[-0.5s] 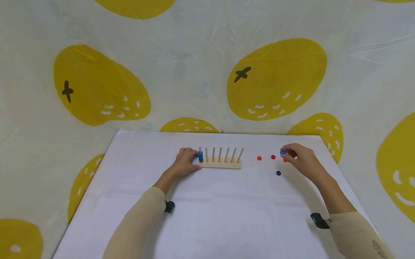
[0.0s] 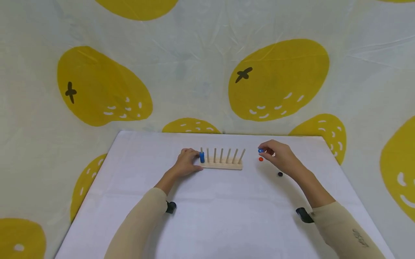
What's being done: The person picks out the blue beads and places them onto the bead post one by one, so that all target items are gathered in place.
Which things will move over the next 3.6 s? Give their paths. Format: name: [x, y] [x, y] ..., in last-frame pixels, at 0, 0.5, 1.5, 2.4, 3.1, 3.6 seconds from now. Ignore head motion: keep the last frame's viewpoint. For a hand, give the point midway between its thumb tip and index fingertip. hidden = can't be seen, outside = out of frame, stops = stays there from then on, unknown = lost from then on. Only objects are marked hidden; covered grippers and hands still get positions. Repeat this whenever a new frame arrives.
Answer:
blue bead: [261, 150] [235, 147] [203, 145] [201, 147] [201, 152] [201, 152]
right hand: [264, 153] [239, 149] [207, 146] [204, 149] [204, 149] [209, 148]

